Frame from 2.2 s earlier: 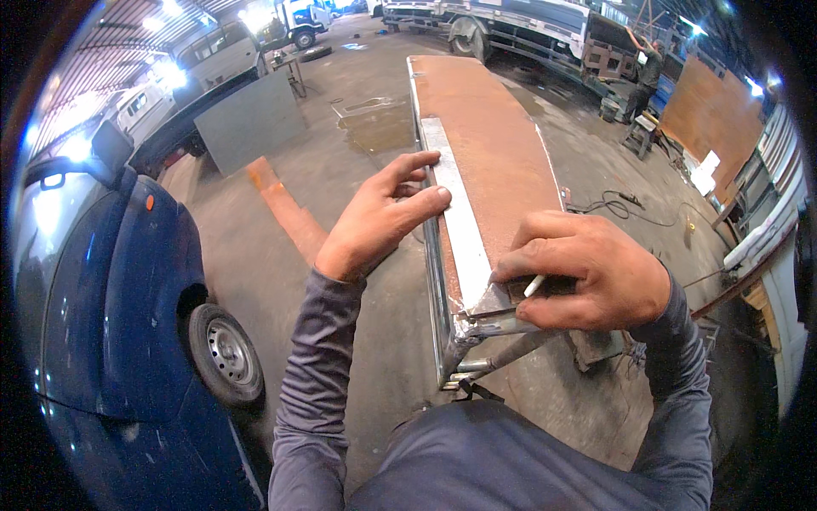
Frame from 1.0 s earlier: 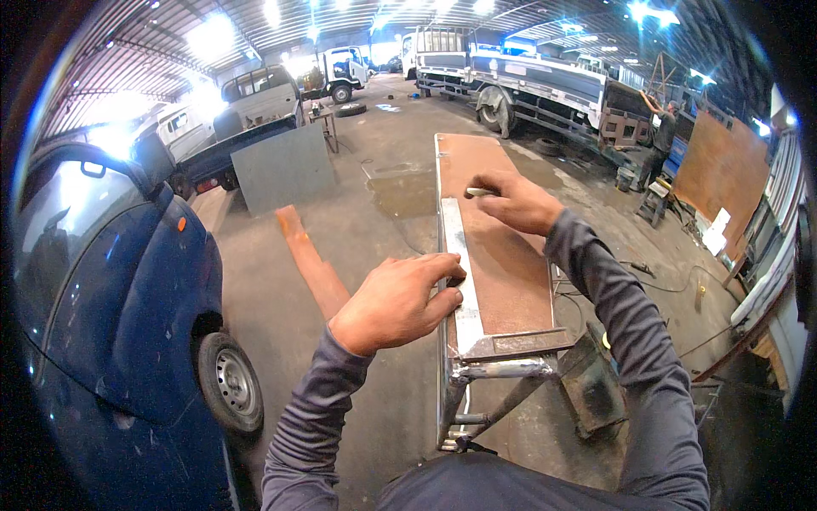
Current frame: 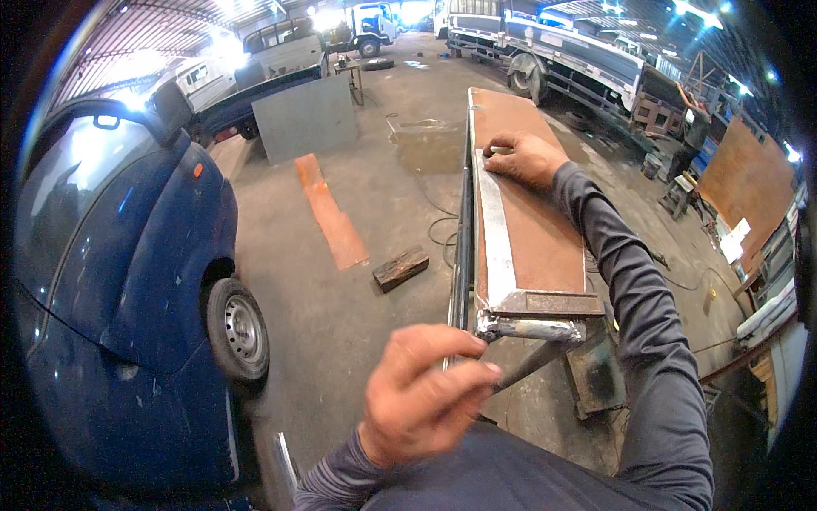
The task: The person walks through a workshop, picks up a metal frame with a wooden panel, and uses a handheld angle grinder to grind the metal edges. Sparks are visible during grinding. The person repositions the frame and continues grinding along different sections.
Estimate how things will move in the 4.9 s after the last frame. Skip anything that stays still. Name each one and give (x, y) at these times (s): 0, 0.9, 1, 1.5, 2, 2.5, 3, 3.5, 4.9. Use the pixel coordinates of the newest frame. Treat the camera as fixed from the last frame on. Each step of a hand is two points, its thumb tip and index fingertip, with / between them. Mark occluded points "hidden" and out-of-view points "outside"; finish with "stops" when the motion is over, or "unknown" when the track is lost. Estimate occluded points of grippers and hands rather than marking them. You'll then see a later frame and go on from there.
steel try square: (498, 253) (499, 233) (499, 232) (501, 234) (501, 233) (503, 246) stops
left hand: (484, 381)/(489, 362) (572, 338)/(565, 277) (572, 334)/(565, 278) (558, 317)/(561, 285) (554, 319)/(561, 293) (593, 355)/(604, 319) (584, 317)/(591, 297) (582, 319)/(590, 303) (579, 320)/(581, 304)

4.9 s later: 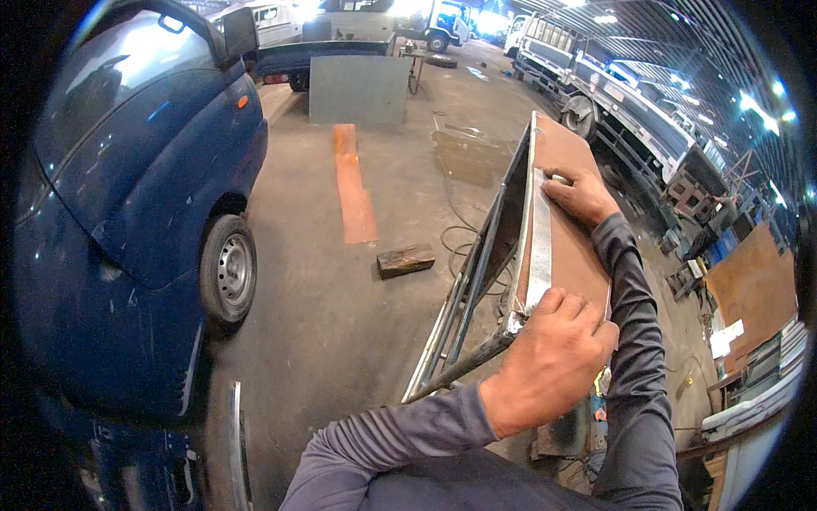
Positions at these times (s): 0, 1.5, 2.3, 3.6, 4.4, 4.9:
steel try square: (540, 259) (537, 263) (541, 265) (539, 223) (540, 254) (539, 226)
white chalk stick: (558, 179) (547, 179) (540, 165) (533, 276) (551, 252) (537, 285)
left hand: (595, 348)/(600, 333) (572, 372)/(602, 319) (582, 362)/(603, 320) stops
right hand: (549, 186)/(550, 174) (559, 175)/(553, 170) (550, 159)/(543, 160) (554, 266)/(546, 265) (570, 234)/(564, 239) (547, 260)/(541, 264)

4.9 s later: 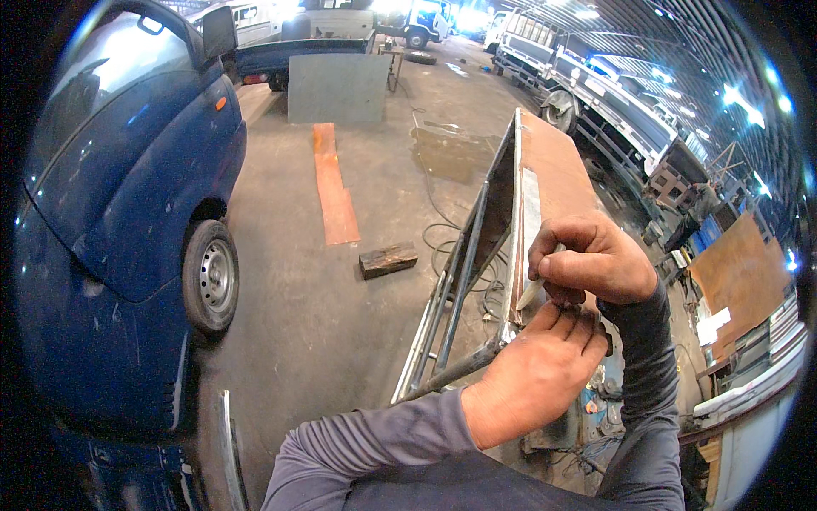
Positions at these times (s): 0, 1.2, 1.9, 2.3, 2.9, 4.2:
steel try square: (530, 230) (532, 268) (531, 271) (529, 267) (549, 263) (243, 350)
white chalk stick: (530, 293) (527, 164) (530, 149) (595, 150) hidden outside
left hand: (579, 361)/(594, 327) (579, 372)/(596, 328) (575, 372)/(595, 328) (565, 382)/(599, 326) (571, 354)/(602, 322) (246, 333)/(252, 318)
right hand: (541, 267)/(533, 271) (529, 148)/(529, 152) (536, 137)/(534, 141) (617, 150)/(610, 152) (504, 462)/(499, 463) outside

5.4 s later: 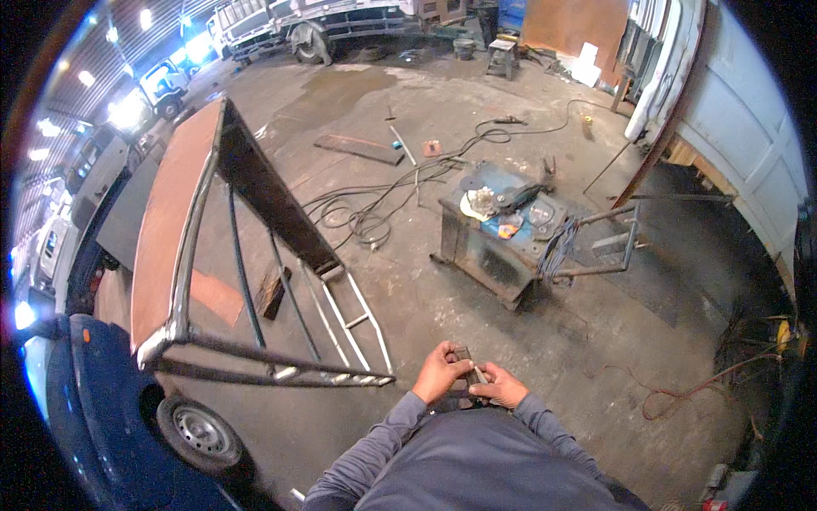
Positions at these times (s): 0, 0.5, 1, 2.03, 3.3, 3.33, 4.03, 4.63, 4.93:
steel try square: (463, 363) (455, 296) (472, 183) (488, 233) (480, 205) stops
left hand: (470, 363)/(463, 350) (411, 299)/(406, 290) (380, 351)/(379, 350) (431, 398)/(427, 404) (439, 380)/(441, 382) (443, 385)/(446, 386) (403, 440)/(410, 436) (414, 461)/(418, 463) outside
right hand: (471, 387)/(471, 371) (471, 284)/(469, 288) (506, 185)/(505, 185) (507, 217)/(505, 212) (466, 234)/(461, 234) (463, 240)/(459, 240) (467, 293)/(462, 292) (484, 321)/(479, 319) (492, 378)/(492, 378)

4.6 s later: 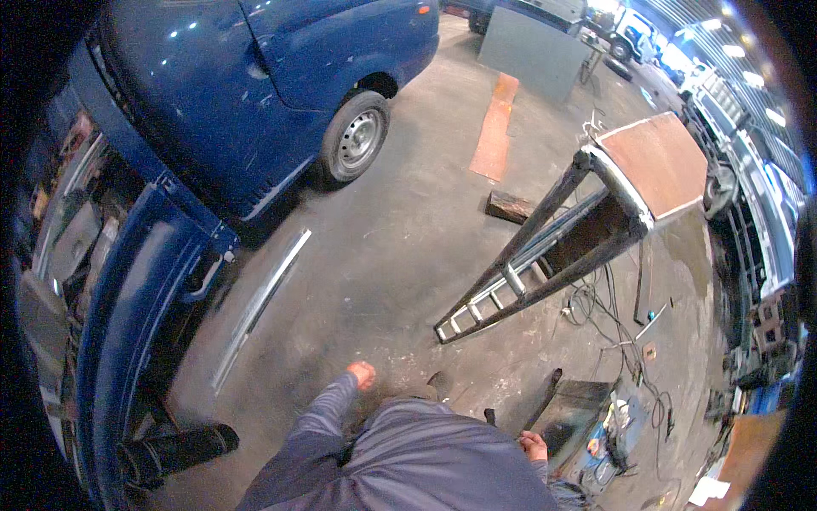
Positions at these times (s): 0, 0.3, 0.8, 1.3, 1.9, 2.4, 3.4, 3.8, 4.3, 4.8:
left hand: (374, 370)/(371, 374) (307, 379)/(305, 386) (310, 355)/(309, 356) (276, 298)/(276, 304) (350, 199)/(349, 201) (403, 178)/(401, 175) (468, 134)/(463, 135) (515, 132)/(514, 135) (557, 142)/(556, 145) (573, 146)/(570, 147)
right hand: (523, 439)/(524, 434) (463, 448)/(462, 446) (435, 425)/(437, 428) (410, 312)/(411, 315) (468, 273)/(467, 273) (500, 250)/(498, 252) (525, 219)/(523, 220) (560, 225)/(558, 225) (529, 206)/(524, 209) (548, 183)/(547, 182)

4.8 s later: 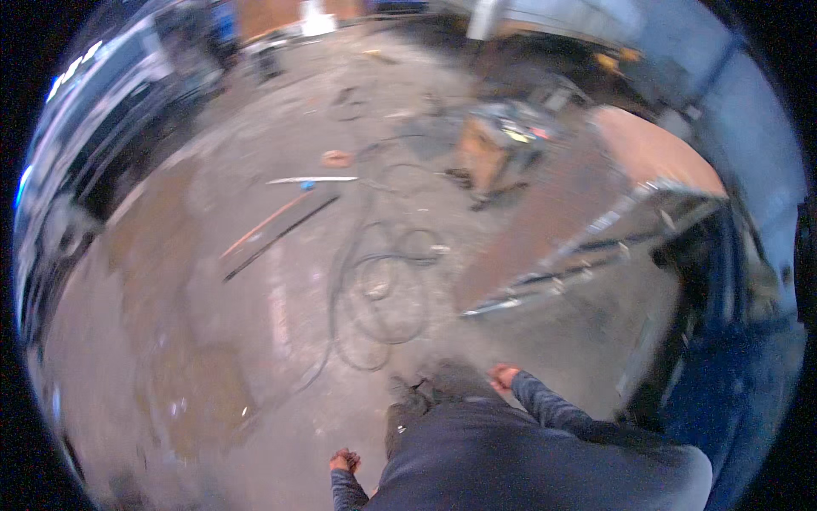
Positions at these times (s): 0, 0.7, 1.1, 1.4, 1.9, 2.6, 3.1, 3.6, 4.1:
left hand: (344, 447)/(348, 448) (322, 412)/(327, 415) (375, 418)/(372, 419) (419, 370)/(414, 371) (591, 257)/(593, 257) (592, 242)/(592, 232) (574, 219)/(562, 224) (568, 218)/(556, 225) (557, 222)/(541, 225)
right hand: (491, 374)/(488, 378) (499, 406)/(498, 410) (515, 400)/(512, 401) (544, 413)/(543, 413) (475, 469)/(474, 467) (522, 448)/(519, 448) (596, 412)/(594, 416) (611, 395)/(608, 396) (638, 333)/(633, 334)

